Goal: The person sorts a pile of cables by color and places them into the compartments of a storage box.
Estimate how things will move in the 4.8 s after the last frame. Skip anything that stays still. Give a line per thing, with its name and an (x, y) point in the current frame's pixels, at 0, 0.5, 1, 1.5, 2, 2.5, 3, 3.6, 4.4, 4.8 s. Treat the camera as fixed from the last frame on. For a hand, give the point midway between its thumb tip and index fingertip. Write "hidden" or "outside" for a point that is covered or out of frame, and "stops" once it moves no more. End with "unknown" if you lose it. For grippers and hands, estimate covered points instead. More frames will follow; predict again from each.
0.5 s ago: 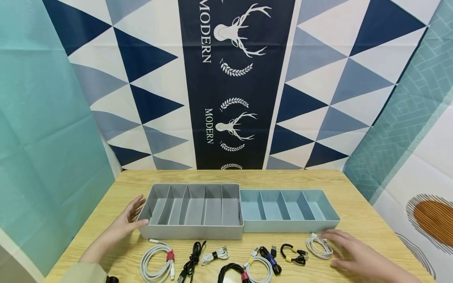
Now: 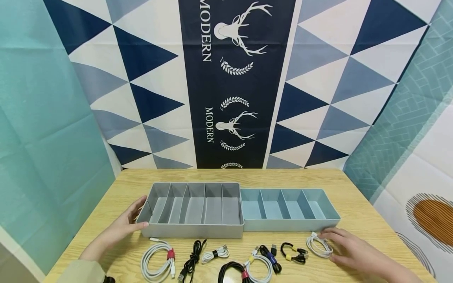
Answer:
white coiled cable: (319, 246) (316, 245) (315, 244) (316, 244) (319, 241) (322, 237) (320, 228) (313, 209) (294, 195) (287, 191)
right hand: (330, 248) (326, 250) (328, 255) (329, 253) (330, 244) (333, 243) (331, 229) (325, 212) (308, 197) (300, 193)

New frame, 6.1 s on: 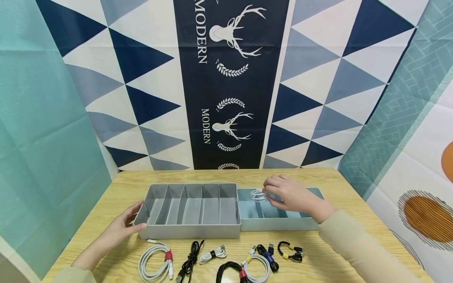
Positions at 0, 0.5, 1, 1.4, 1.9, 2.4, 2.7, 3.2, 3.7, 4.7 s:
white coiled cable: (260, 195) (254, 202) (248, 203) (250, 206) stops
right hand: (272, 197) (267, 203) (262, 206) (262, 204) (260, 202) (262, 201) (264, 199) (267, 198) (272, 201) (271, 230)

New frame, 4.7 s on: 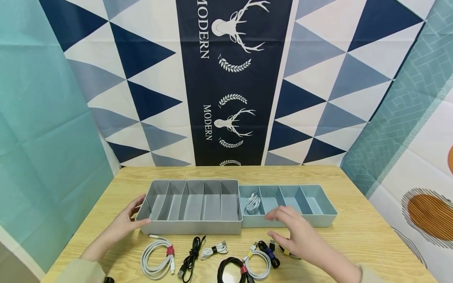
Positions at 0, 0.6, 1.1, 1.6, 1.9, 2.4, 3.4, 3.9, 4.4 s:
white coiled cable with yellow tie: (258, 264) (258, 264) (258, 264) (258, 264) (257, 264) (257, 263) (258, 260) (258, 258) (261, 249)
right hand: (273, 228) (271, 245) (268, 256) (268, 264) (270, 269) (270, 274) (271, 263) (268, 256) (271, 245)

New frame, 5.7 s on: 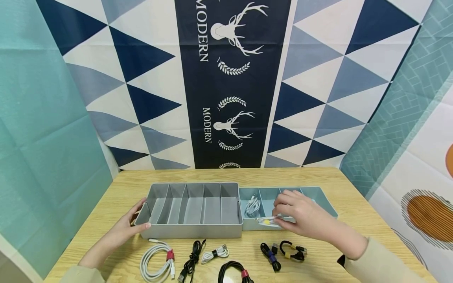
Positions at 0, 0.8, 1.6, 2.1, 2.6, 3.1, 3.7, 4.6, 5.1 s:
white coiled cable with yellow tie: (271, 222) (276, 204) (276, 200) (274, 200) stops
right hand: (280, 220) (286, 204) (287, 198) (284, 198) (282, 200) (281, 198) (283, 195) (285, 192) (284, 191)

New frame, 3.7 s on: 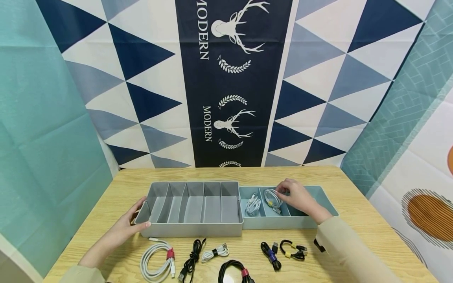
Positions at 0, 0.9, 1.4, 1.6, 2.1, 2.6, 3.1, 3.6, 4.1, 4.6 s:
right hand: (283, 194) (286, 191) (285, 190) (283, 190) (278, 191) (273, 195) (262, 207) (252, 220) (247, 232) (246, 241)

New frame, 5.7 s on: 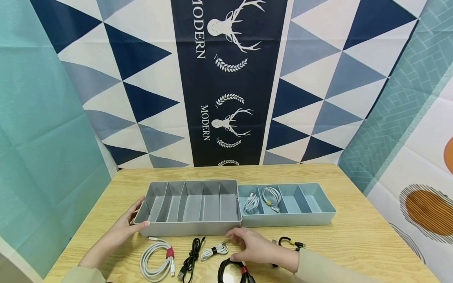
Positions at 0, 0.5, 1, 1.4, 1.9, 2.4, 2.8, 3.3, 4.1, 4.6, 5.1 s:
small white cable with black tie: (214, 251) (214, 251) (214, 253) (215, 252) (216, 253) (221, 253) (224, 252) (232, 246) (239, 237) (249, 229) (260, 220)
right hand: (235, 249) (231, 248) (232, 254) (234, 252) (233, 251) (235, 247) (238, 247) (243, 240) (251, 232) (261, 225) (274, 215)

